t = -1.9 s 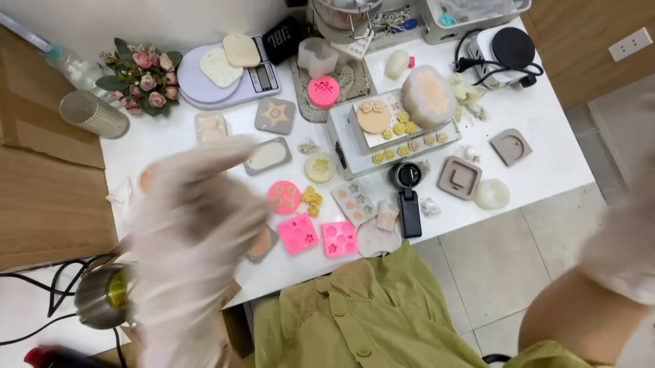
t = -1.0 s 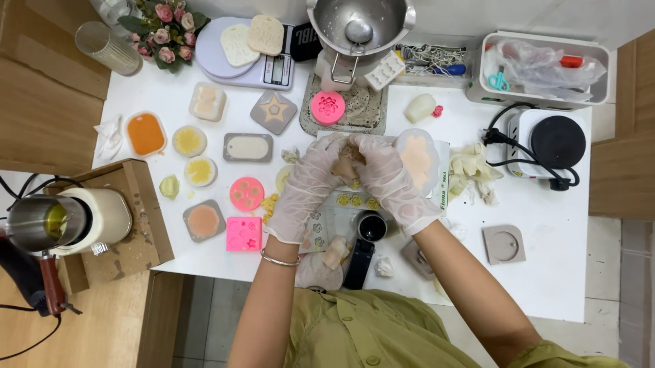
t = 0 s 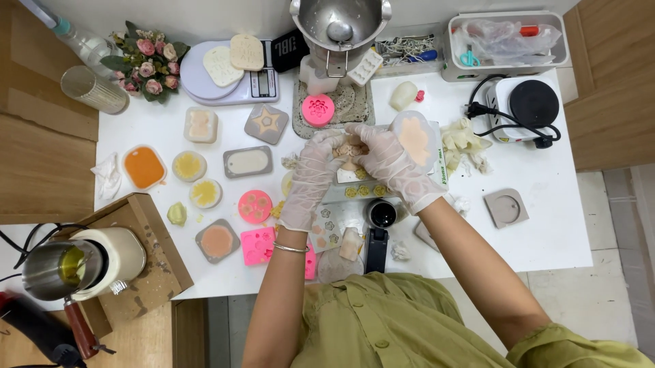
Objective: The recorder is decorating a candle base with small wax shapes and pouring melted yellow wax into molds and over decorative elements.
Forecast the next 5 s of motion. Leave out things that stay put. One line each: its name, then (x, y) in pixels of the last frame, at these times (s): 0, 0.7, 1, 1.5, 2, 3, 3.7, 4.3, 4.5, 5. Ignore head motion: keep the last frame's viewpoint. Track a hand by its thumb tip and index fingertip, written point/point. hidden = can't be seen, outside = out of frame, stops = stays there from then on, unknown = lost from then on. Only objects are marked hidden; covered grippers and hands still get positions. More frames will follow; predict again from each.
yellow wax flower: (380, 163) (380, 163) (380, 163) (380, 163) (380, 163) (354, 154) stops
yellow wax flower: (392, 164) (392, 164) (392, 164) (392, 164) (392, 164) (383, 166) (358, 143) stops
left hand: (346, 160)/(345, 136) (342, 218)/(334, 203) (362, 199)/(352, 189) (359, 200)/(349, 192) (361, 202)/(343, 191) (361, 168)/(350, 151) (357, 163)/(345, 147) (359, 166)/(343, 143) (353, 174)/(336, 152) (354, 181)/(333, 142)
right hand: (354, 159)/(348, 127) (405, 214)/(409, 202) (370, 201)/(379, 187) (367, 195)/(376, 187) (396, 183)/(403, 171) (386, 174)/(390, 164) (366, 155)/(362, 142) (378, 159)/(380, 145) (403, 176)/(410, 168) (367, 179)/(378, 162)

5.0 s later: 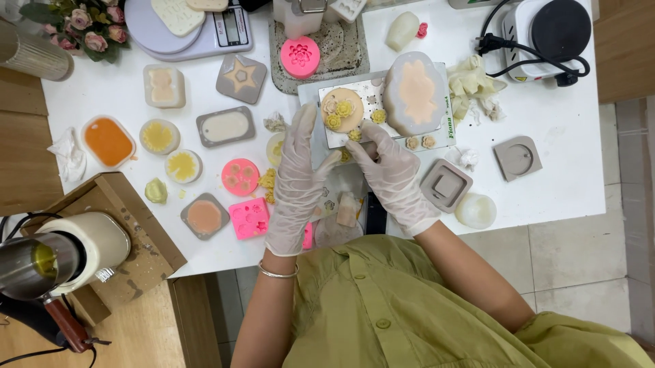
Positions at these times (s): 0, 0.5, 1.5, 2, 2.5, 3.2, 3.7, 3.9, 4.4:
yellow wax flower: (354, 134) (366, 132) stops
peach wax flower: hidden hidden (392, 147) (350, 128) (347, 122) stops
left hand: (337, 153)/(306, 109) (343, 153)/(324, 108) (335, 179)/(321, 148) (316, 105)/(320, 83) (336, 115)/(349, 91) (333, 111)/(345, 92) (331, 111)/(346, 91) (327, 113)/(343, 90) (294, 148)/(301, 123)
right hand: (352, 148)/(365, 127) (360, 145)/(373, 127) (386, 154)/(398, 147) (349, 134)/(359, 120) (345, 132)/(357, 115) (347, 133)/(356, 115) (349, 130)/(357, 112) (350, 131)/(359, 109) (387, 161)/(403, 138)

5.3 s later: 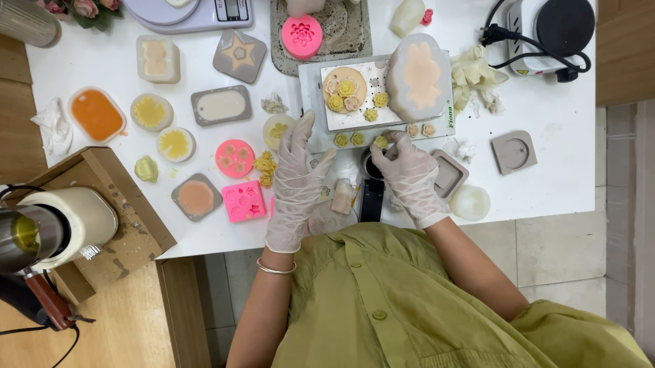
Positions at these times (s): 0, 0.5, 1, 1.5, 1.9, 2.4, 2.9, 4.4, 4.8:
yellow wax flower: (381, 142) (348, 102) (334, 89) stops
yellow wax flower: (381, 99) (381, 99) (381, 99) (381, 99) (381, 99) (377, 94) (370, 91) (362, 90) (362, 90)
yellow wax flower: (370, 114) (370, 114) (370, 114) (370, 114) (370, 114) (370, 114) hidden (359, 106) (337, 89)
left hand: (336, 154)/(309, 114) (334, 121)/(311, 72) (330, 119)/(314, 67) (333, 114)/(320, 73) (333, 120)/(311, 76) (333, 102)/(323, 77) (330, 97)/(324, 77) (321, 94)/(312, 69) (325, 95)/(319, 75)
right hand: (372, 148)/(386, 139) (342, 109)/(355, 91) (323, 95)/(338, 79) (329, 98)/(346, 73) (396, 112)/(402, 96) (386, 98)/(385, 67) (368, 101)/(376, 79) (353, 113)/(367, 97) (335, 101)/(345, 82)

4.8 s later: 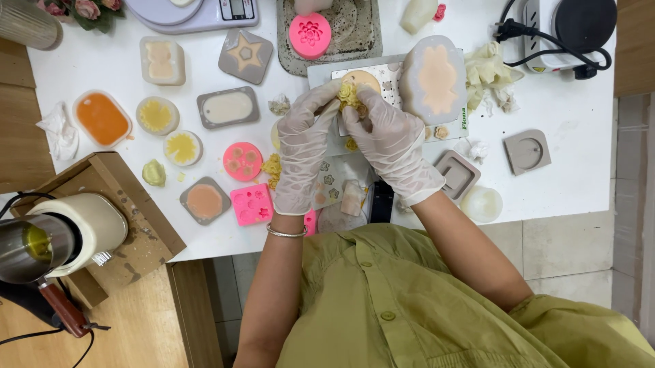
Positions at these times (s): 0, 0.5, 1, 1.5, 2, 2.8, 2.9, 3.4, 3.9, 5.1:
white silicone flower mold: (326, 184) (326, 184) (326, 184) (326, 184) (327, 185) (328, 210) (334, 208) (352, 196) (345, 188) (337, 172)
peach wax rose: hidden hidden (318, 188) (318, 188) (319, 195) (320, 211) (326, 209) (344, 197) (344, 191) hidden
left hand: (337, 103)/(331, 83) (339, 105)/(331, 84) (309, 127)/(296, 100) (320, 195)/(303, 169) (326, 184)/(301, 175) (305, 212)/(321, 200) (307, 208)/(323, 196) (333, 191)/(345, 180) (332, 187)/(338, 173) (323, 178)/(329, 170)
right hand: (348, 110)/(359, 91) (349, 112)/(362, 88) (401, 165)/(419, 143) (386, 184)/(391, 165) (378, 202)/(380, 189) (342, 214)/(336, 199) (347, 212)/(341, 198) (365, 209)/(370, 179) (342, 206)/(356, 177) (342, 191)/(347, 173)

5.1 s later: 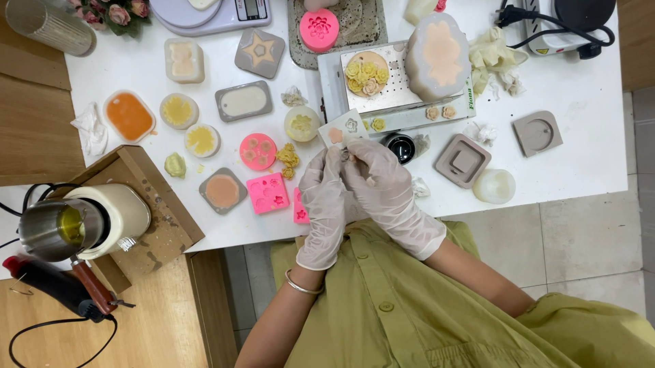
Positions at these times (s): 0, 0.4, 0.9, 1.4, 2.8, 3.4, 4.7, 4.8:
white silicone flower mold: (346, 143) (327, 155) (327, 173) (321, 168) (337, 166) stops
peach wax rose: hidden (392, 114) (382, 79) stops
left hand: (333, 154)/(339, 148) (307, 162)/(315, 158) (310, 173)/(318, 170) (311, 168)/(312, 161) (355, 98)/(345, 52) (364, 93)/(360, 56) (367, 95)/(351, 50) (368, 96)/(350, 51)
right hand: (350, 161)/(355, 143) (393, 120)/(396, 105) (378, 87)/(394, 72) (379, 93)/(393, 74) (380, 83)/(389, 66) (382, 76)/(385, 66) (394, 96)/(406, 72) (392, 95)/(406, 70)

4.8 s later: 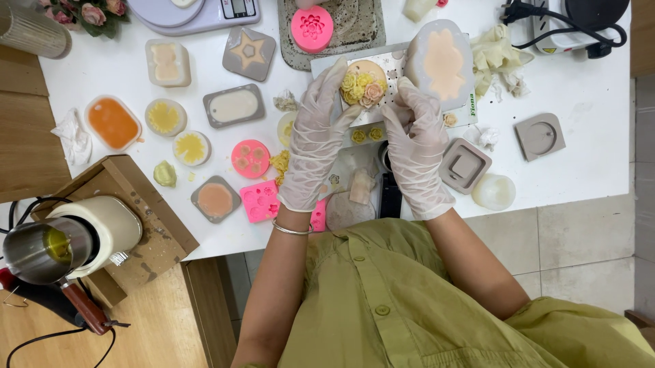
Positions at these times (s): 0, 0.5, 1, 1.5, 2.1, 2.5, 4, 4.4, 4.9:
left hand: (361, 109)/(341, 64) (359, 111)/(345, 68) (366, 110)/(350, 64) (367, 109)/(351, 62) (370, 103)/(359, 56) (363, 111)/(352, 58) (357, 103)/(340, 60) stops
right hand: (387, 110)/(401, 85) (370, 105)/(381, 81) (375, 112)/(391, 101) (380, 105)/(393, 93) (378, 96)/(393, 66) (374, 93)/(386, 77) (362, 105)/(381, 81) (368, 101)/(384, 81) (376, 97)/(385, 82)

